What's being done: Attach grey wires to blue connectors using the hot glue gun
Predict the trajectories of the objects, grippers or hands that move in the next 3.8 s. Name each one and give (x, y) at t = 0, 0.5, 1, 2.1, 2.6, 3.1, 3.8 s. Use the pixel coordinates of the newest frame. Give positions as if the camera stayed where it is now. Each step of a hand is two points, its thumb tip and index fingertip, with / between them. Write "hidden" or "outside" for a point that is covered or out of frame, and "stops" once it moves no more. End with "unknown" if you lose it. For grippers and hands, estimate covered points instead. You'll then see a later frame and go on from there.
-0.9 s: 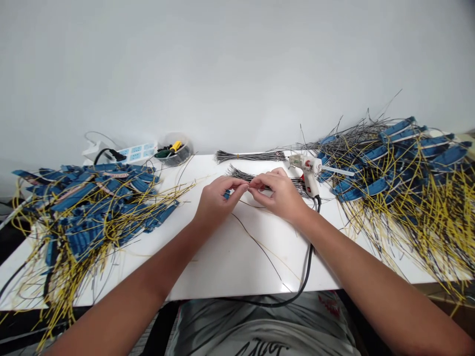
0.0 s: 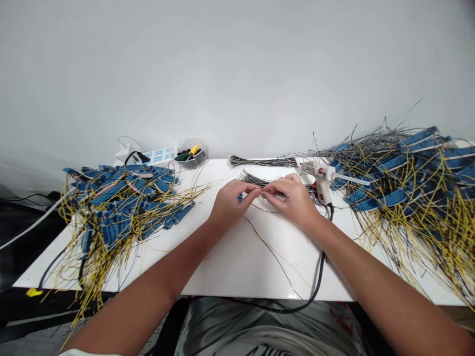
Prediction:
blue connector with yellow wires: (240, 199) (239, 196) (237, 195) (238, 205) (244, 209) stops
left hand: (260, 191)/(261, 192) (259, 189)/(261, 185) (260, 187)/(264, 186) (246, 181)/(246, 182) (248, 189)/(250, 185) (254, 196)/(253, 191) (263, 193)/(257, 192)
right hand: (265, 193)/(266, 197) (267, 188)/(268, 189) (264, 191)/(263, 190) (271, 183)/(271, 185) (266, 196)/(268, 192) (276, 179)/(275, 182) (265, 191)/(263, 191)

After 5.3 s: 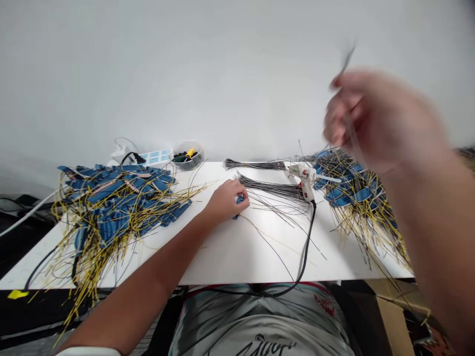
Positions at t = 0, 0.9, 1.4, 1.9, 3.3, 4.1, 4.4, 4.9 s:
blue connector with yellow wires: (238, 206) (237, 230) (238, 226) (240, 222) (239, 213) (238, 210) stops
thin grey wire: hidden (294, 208) (310, 215) (293, 227) (281, 206) stops
left hand: (246, 200)/(246, 201) (261, 224)/(248, 214) (257, 201)/(246, 209) (257, 214)/(244, 211) (255, 193)/(255, 193) stops

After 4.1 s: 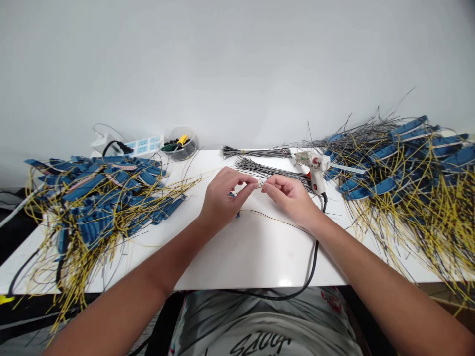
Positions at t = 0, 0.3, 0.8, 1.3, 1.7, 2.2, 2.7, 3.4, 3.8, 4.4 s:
right hand: (264, 186)/(264, 194) (264, 186)/(266, 194) (263, 186)/(266, 195) (264, 185)/(263, 194) (262, 193)/(260, 199) (267, 189)/(264, 197) (264, 194)/(264, 201) (266, 186)/(264, 190) (269, 189)/(266, 194) (271, 195)/(268, 202)

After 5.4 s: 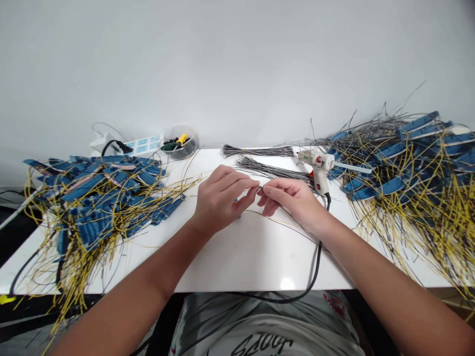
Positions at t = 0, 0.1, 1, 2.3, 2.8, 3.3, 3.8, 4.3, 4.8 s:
thin grey wire: (292, 219) (292, 219) (292, 220) (294, 223) (294, 223) (295, 227) (293, 228) (298, 229) (305, 233)
left hand: (256, 190)/(260, 187) (256, 190)/(260, 188) (254, 192)/(258, 192) (256, 189)/(260, 187) (258, 193)/(264, 188) (260, 187)/(252, 203) (264, 190)/(252, 204) (261, 184)/(250, 201) (253, 180)/(258, 184)
right hand: (265, 191)/(259, 197) (264, 191)/(261, 195) (269, 194)/(268, 195) (264, 191)/(257, 200) (264, 194)/(264, 201) (262, 200)/(261, 205) (261, 199)/(263, 207) (262, 196)/(259, 203) (264, 193)/(264, 200)

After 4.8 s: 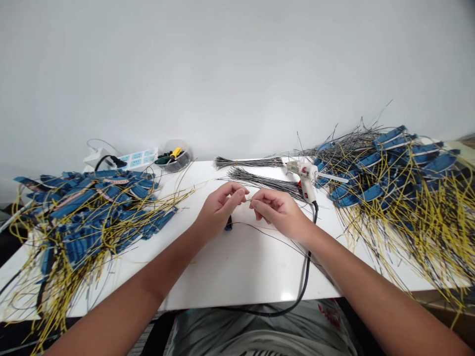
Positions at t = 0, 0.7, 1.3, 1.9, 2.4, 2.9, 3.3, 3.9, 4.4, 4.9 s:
blue connector with yellow wires: (229, 222) (227, 213) (227, 213) (228, 220) (229, 222) (228, 223) stops
thin grey wire: (292, 242) (296, 240) (297, 239) (297, 240) (296, 239) (294, 238) (294, 236) (294, 234) (291, 233) (290, 234)
left hand: (242, 192)/(248, 195) (248, 199)/(250, 197) (248, 201)/(249, 198) (248, 201)/(245, 200) (246, 200)/(245, 198) (245, 200)/(244, 201) (243, 199)/(242, 197) (244, 205)/(242, 199) (243, 206)/(242, 199) (248, 203)/(252, 194)
right hand: (253, 204)/(253, 211) (257, 199)/(261, 208) (257, 198)/(260, 206) (255, 198)/(255, 206) (254, 199)/(253, 205) (253, 199)/(252, 206) (255, 197)/(254, 203) (256, 195)/(256, 201) (255, 196)/(256, 203) (254, 203)/(257, 210)

